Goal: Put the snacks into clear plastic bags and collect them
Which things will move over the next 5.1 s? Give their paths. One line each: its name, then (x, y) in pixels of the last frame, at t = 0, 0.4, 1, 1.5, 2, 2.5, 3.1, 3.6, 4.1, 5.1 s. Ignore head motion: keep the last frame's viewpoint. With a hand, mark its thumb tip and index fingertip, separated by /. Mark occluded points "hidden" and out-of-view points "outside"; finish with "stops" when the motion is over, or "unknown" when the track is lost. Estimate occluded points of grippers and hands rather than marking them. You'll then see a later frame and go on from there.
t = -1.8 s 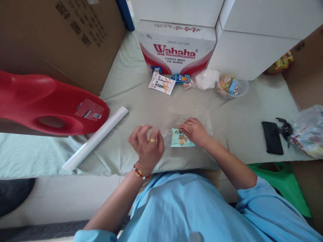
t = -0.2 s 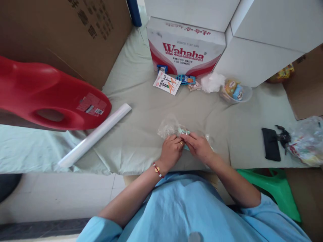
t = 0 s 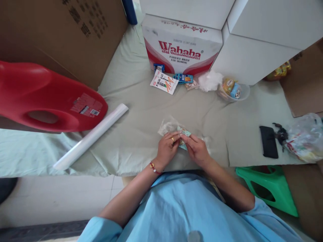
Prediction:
mint green snack packet: (184, 138) (183, 135) (181, 137) (185, 137) (185, 135) (185, 136) (180, 134) (182, 131) (187, 140) hidden
clear plastic film sheet: (177, 132) (185, 135) (186, 136) (189, 136) (193, 139) (192, 141) (179, 132) (182, 130) (187, 139) hidden
left hand: (179, 139)/(185, 139) (175, 135)/(165, 122) (170, 135)/(168, 128) (179, 138)/(182, 136) (184, 149)/(187, 131) (184, 148)/(185, 132) (187, 153)/(188, 142) (172, 133)/(173, 131) (185, 138)/(184, 133) (156, 150)/(156, 147)
right hand: (185, 142)/(177, 136) (185, 143)/(175, 139) (184, 145)/(174, 141) (185, 147)/(176, 145) (208, 146)/(203, 144) (198, 144)/(201, 147) (184, 130)/(183, 132) (174, 140)/(180, 128) (192, 135)/(186, 138) unknown

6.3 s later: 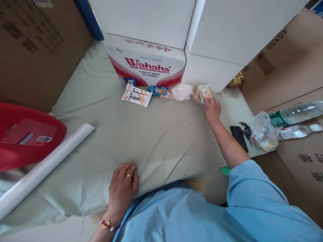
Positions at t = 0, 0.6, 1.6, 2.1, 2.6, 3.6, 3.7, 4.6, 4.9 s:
mint green snack packet: (205, 93) (216, 96) stops
clear plastic film sheet: (205, 93) (216, 96) stops
clear plastic film sheet: hidden hidden (185, 92) (176, 133) (174, 146) (173, 144) (173, 147) (173, 159) (183, 153)
clear plastic bowl of snacks: (203, 96) (211, 97) stops
left hand: (135, 171)/(138, 167) (135, 171)/(137, 167) (135, 172)/(138, 167) (141, 167)/(143, 164) (165, 149)/(162, 151) (142, 150)/(140, 154) (147, 152)/(147, 156) (160, 150)/(156, 138) (163, 146)/(162, 147)
right hand: (206, 104)/(203, 101) (223, 98)/(220, 95) (189, 93)/(189, 90) (183, 135)/(185, 139) (185, 149)/(187, 153) (203, 139)/(206, 139) (201, 140)/(202, 139) (174, 155)/(174, 157) (204, 168)/(204, 170)

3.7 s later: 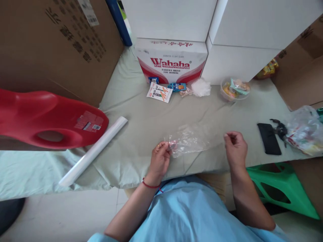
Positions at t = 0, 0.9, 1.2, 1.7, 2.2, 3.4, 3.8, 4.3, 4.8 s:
white biscuit stick packet: (159, 93) (159, 93) (159, 93) (159, 93) (159, 93) (159, 92) (161, 95) (215, 106) (177, 132)
clear plastic film sheet: (193, 140) (194, 151) (202, 147) (188, 143) (183, 133) (182, 136) stops
left hand: (169, 143)/(169, 146) (181, 143)/(177, 131) (183, 139)/(182, 140) (167, 137)/(167, 138) (162, 146)/(169, 141) (167, 138)/(166, 124) stops
right hand: (223, 135)/(224, 135) (195, 147)/(195, 149) (225, 164)/(225, 167) (205, 128)/(206, 125) (190, 116)/(191, 119) (168, 93)/(171, 87) (167, 97)/(167, 95) (216, 112)/(214, 107) (181, 140)/(178, 130)

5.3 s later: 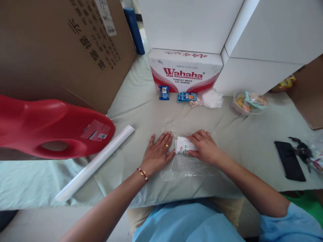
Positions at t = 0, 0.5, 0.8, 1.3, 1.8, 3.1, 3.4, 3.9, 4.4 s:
white biscuit stick packet: (187, 145) (187, 140) (192, 144) (192, 144) (193, 143) (188, 142) (188, 143) (188, 145) (192, 143)
clear plastic film sheet: (189, 152) (189, 152) (189, 152) (191, 142) (187, 139) (188, 140) (188, 142) (187, 144) (193, 141)
right hand: (187, 152)/(186, 139) (189, 149)/(186, 136) (202, 158)/(199, 144) (218, 148)/(215, 151) (207, 139)/(203, 139) (193, 149)/(187, 151) (194, 149)/(185, 151) (193, 155)/(187, 154) (204, 148)/(199, 146)

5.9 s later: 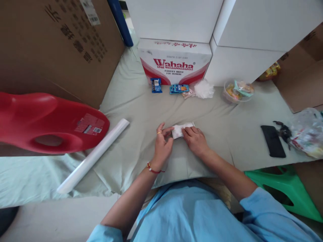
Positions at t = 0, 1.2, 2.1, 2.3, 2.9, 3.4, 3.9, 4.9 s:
white biscuit stick packet: (183, 130) (234, 82) (233, 86) (235, 86) (238, 87) stops
clear plastic film sheet: (183, 130) (234, 82) (233, 86) (235, 86) (238, 87) stops
clear plastic film sheet: hidden hidden hidden hidden (208, 91) (214, 113) (197, 145) (181, 140)
left hand: (171, 139)/(166, 123) (158, 158)/(161, 154) (155, 161)/(163, 156) (155, 161)/(163, 156) (156, 160)/(162, 156) (160, 157)/(164, 155) (189, 150)/(187, 144) (174, 145)/(172, 147)
right hand: (184, 135)/(179, 131) (234, 78)/(238, 75) (238, 85)/(234, 82) (241, 83)/(242, 77) (210, 94)/(212, 88) (215, 117)/(213, 119) (188, 154)/(192, 159) (185, 158)/(182, 154)

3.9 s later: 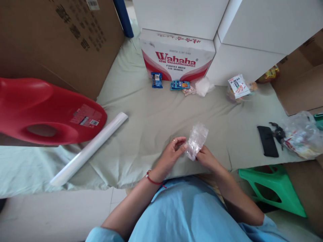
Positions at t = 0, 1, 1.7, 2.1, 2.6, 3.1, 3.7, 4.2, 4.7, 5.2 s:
clear plastic film sheet: (196, 141) (180, 136) (180, 137) (180, 137) (181, 152) (180, 156) (171, 148) (170, 146) (171, 144) (172, 143)
left hand: (188, 146)/(186, 140) (173, 140)/(170, 142) (181, 149)/(176, 146) (179, 146)/(177, 147) (171, 140)/(171, 141) (162, 142)/(158, 135) (131, 145)/(122, 145) (158, 165)/(156, 170) (175, 154)/(170, 156) (175, 154)/(175, 158)
right hand: (187, 150)/(190, 155) (184, 154)/(181, 149) (184, 145)/(184, 147) (187, 144)/(186, 147) (197, 143)/(192, 135) (205, 133)/(203, 131) (189, 155)/(186, 157) (175, 157)/(175, 160) (179, 152)/(178, 157) (180, 147)/(181, 152)

